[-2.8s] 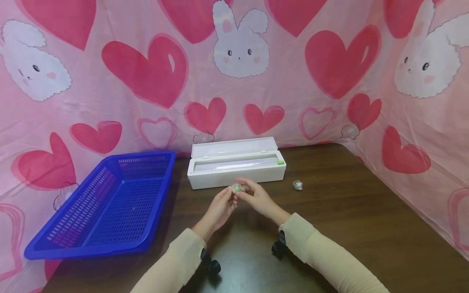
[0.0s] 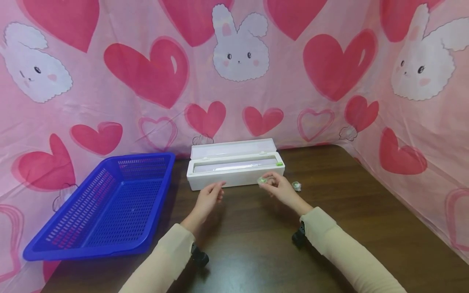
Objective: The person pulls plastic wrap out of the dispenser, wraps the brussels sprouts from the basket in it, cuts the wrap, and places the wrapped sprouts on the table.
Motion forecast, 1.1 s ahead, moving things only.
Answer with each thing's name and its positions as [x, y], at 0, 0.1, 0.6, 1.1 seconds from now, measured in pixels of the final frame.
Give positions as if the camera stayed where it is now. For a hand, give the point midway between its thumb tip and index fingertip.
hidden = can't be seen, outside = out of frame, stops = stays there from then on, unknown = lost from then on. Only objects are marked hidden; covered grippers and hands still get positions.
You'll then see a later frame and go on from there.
plastic-wrapped brussels sprout: [262, 181] [265, 181] [274, 179] [281, 185]
left hand: [222, 184] [221, 183] [215, 176] [211, 175]
right hand: [262, 183] [265, 182] [273, 180] [280, 186]

